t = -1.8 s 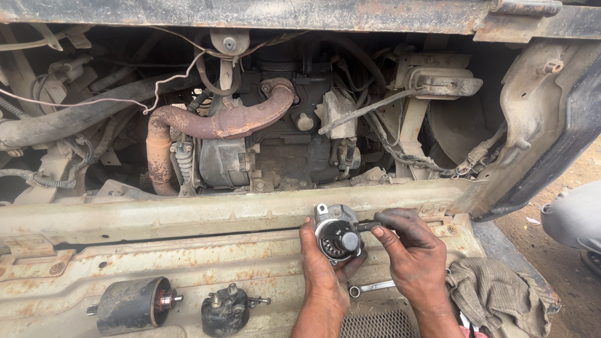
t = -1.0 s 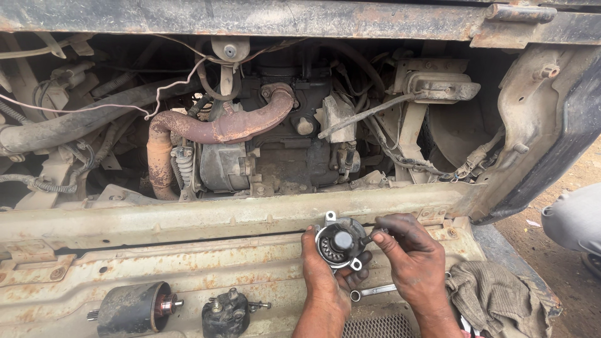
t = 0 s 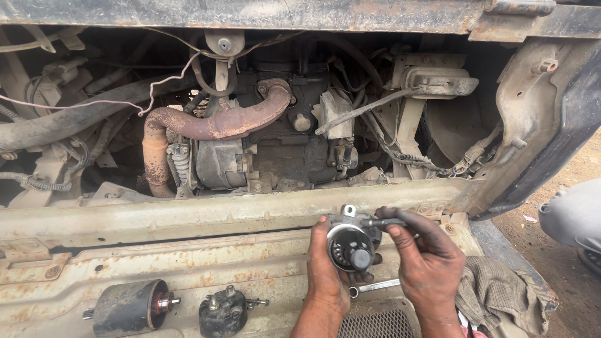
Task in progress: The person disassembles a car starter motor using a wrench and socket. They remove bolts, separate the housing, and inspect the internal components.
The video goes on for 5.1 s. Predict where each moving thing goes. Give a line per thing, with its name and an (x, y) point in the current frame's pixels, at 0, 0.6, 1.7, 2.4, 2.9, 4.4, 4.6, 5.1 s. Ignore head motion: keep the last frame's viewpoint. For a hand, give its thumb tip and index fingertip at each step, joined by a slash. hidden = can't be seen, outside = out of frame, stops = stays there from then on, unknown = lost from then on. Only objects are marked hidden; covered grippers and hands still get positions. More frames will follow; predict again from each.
starter motor drive housing with black nose: (351, 244) (359, 245) (358, 242) (372, 240) (373, 242) (372, 246) (357, 242) (350, 244)
steel tubular socket wrench: (383, 223) (384, 224) (373, 220) (392, 217) (394, 219) (411, 228) (414, 224) (390, 241)
left hand: (320, 219)/(360, 229) (328, 221)/(356, 232) (328, 222)/(361, 230) (346, 220)/(364, 235) (344, 217)/(366, 241) (343, 219)/(378, 243) (321, 218)/(364, 235) (325, 214)/(351, 234)
right hand: (396, 228)/(402, 210) (382, 232)/(392, 217) (376, 226)/(377, 212) (399, 224)/(397, 208) (395, 226)/(392, 209) (427, 219)/(426, 205) (404, 218)/(399, 212) (370, 239)/(375, 234)

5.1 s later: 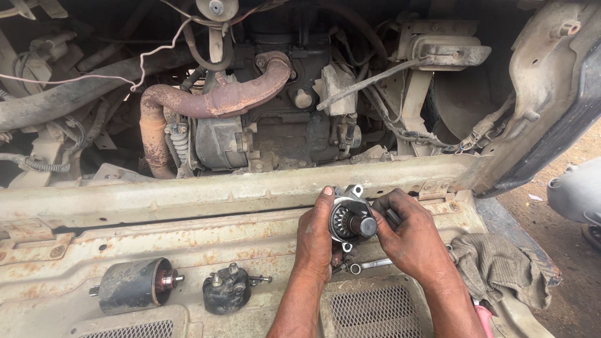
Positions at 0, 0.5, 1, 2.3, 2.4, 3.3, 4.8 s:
starter motor drive housing with black nose: (351, 220) (357, 223) (355, 224) (321, 207) (320, 207) (333, 210) (336, 211)
steel tubular socket wrench: (393, 217) (395, 217) (395, 219) (391, 231) (398, 228) (384, 235) (387, 231)
left hand: (325, 190)/(352, 210) (331, 192)/(352, 215) (328, 191)/(349, 217) (288, 192)/(328, 197) (286, 193)/(328, 198) (301, 199)/(337, 203) (303, 198)/(336, 202)
right hand: (371, 215)/(377, 210) (373, 212)/(378, 206) (373, 214)/(375, 205) (366, 230)/(372, 224) (363, 221)/(374, 221) (356, 228)/(357, 211) (352, 232)/(363, 217)

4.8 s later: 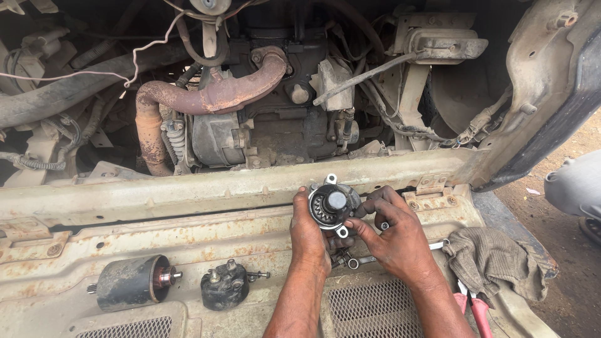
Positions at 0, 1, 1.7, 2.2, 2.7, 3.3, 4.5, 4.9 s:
starter motor drive housing with black nose: (332, 206) (333, 205) (333, 205) (335, 207) (331, 206) (338, 208) (298, 208) (302, 208)
round metal gear cover: hidden hidden hidden hidden hidden (375, 212) (324, 209) (330, 214)
steel tubular socket wrench: (383, 224) (386, 227) (385, 228) (385, 225) (393, 230) (399, 237) (368, 197) (363, 206)
left hand: (300, 193)/(333, 197) (301, 191)/(330, 198) (301, 192)/(330, 198) (304, 192)/(331, 201) (297, 194)/(330, 200) (300, 192)/(348, 199) (275, 193)/(300, 182) (284, 193)/(301, 184)
right hand: (348, 227)/(359, 212) (353, 227)/(364, 208) (357, 227)/(358, 208) (351, 230)/(363, 210) (362, 220)/(365, 207) (367, 241)/(374, 186) (368, 197)/(378, 195) (374, 200)/(367, 209)

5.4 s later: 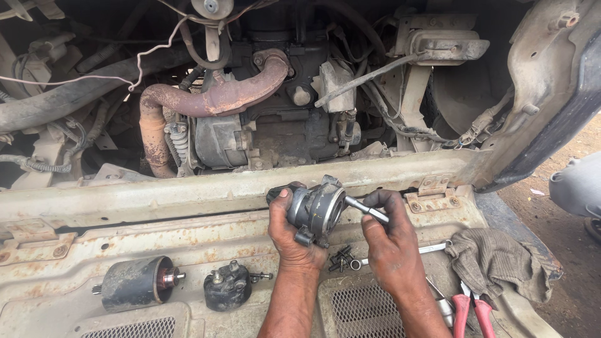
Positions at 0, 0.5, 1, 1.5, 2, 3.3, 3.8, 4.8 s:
starter motor drive housing with black nose: (302, 207) (276, 203) (276, 204) (280, 203) (285, 199) (311, 203) stops
round metal gear cover: (330, 209) (303, 201) (303, 200) (305, 200) (314, 196) (339, 188) (345, 188) (339, 190)
steel tubular socket wrench: (367, 209) (341, 232) (330, 237) (332, 239) (331, 231) (368, 228) (376, 226) (364, 260)
left hand: (285, 192)/(303, 185) (254, 196)/(273, 185) (253, 199)/(270, 187) (257, 196)/(272, 187) (262, 191)/(279, 183) (279, 203)/(306, 190) (284, 201)/(299, 190) (285, 198)/(304, 189)
right hand: (370, 210)/(368, 204) (348, 218)/(341, 221) (345, 222)/(329, 227) (338, 233)/(334, 235) (337, 250)/(324, 217) (379, 220)/(374, 218) (374, 225)/(375, 219) (351, 224)/(355, 235)

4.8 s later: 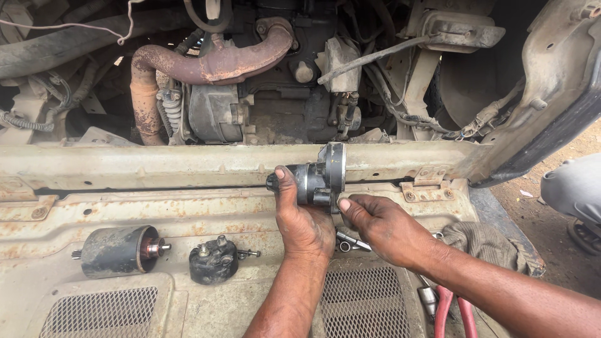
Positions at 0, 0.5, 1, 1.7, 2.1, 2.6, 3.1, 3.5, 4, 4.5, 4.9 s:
starter motor drive housing with black nose: (304, 184) (305, 182) (307, 184) (306, 185) (306, 185) (300, 188) (312, 191) stops
round metal gear cover: (335, 171) (335, 168) (336, 170) (335, 171) (336, 171) (325, 178) (339, 184) (340, 183) (339, 183) (343, 187) (342, 187)
left hand: (279, 174)/(299, 167) (277, 173)/(299, 168) (279, 175)/(304, 171) (277, 174)/(300, 172) (278, 176)/(300, 175) (269, 177)/(296, 173) (283, 180)/(303, 177) (283, 180)/(307, 176) stops
right hand: (344, 206)/(347, 218) (346, 214)/(348, 209) (349, 205)/(349, 226) (350, 208)/(352, 217) (348, 212)/(353, 225) (355, 196)/(359, 208) (363, 190)/(367, 178) (358, 190)/(364, 185) (365, 187)/(370, 191) (366, 187)/(371, 203) (366, 191)/(367, 198)

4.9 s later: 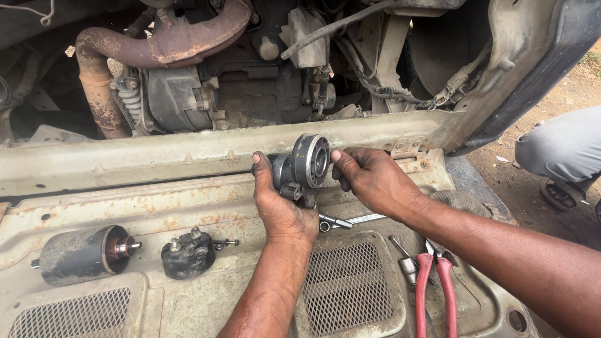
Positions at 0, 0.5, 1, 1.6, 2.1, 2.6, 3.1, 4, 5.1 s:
starter motor drive housing with black nose: (285, 172) (284, 168) (285, 168) (285, 168) (263, 164) (315, 174) (293, 165) (291, 164) (342, 207)
round metal gear cover: (315, 161) (311, 160) (313, 160) (312, 160) (294, 156) (346, 165) (390, 175) (365, 193) (372, 221)
pinion gear and shaft assembly: hidden hidden hidden hidden hidden hidden (310, 183) (309, 184) (375, 172)
left hand: (253, 160)/(280, 155) (250, 156)/(278, 151) (253, 154)/(278, 150) (253, 157)/(276, 153) (252, 147)/(266, 150) (296, 154)/(316, 164) (264, 146)/(298, 145) (249, 153)/(296, 139) (358, 208)/(338, 143)
right hand: (339, 162)/(342, 170) (334, 170)/(343, 163) (336, 170)/(343, 158) (331, 162)/(338, 164) (316, 194)/(334, 126) (324, 190)/(349, 138) (408, 131)/(363, 155) (362, 174)/(346, 186) (403, 136)/(362, 152)

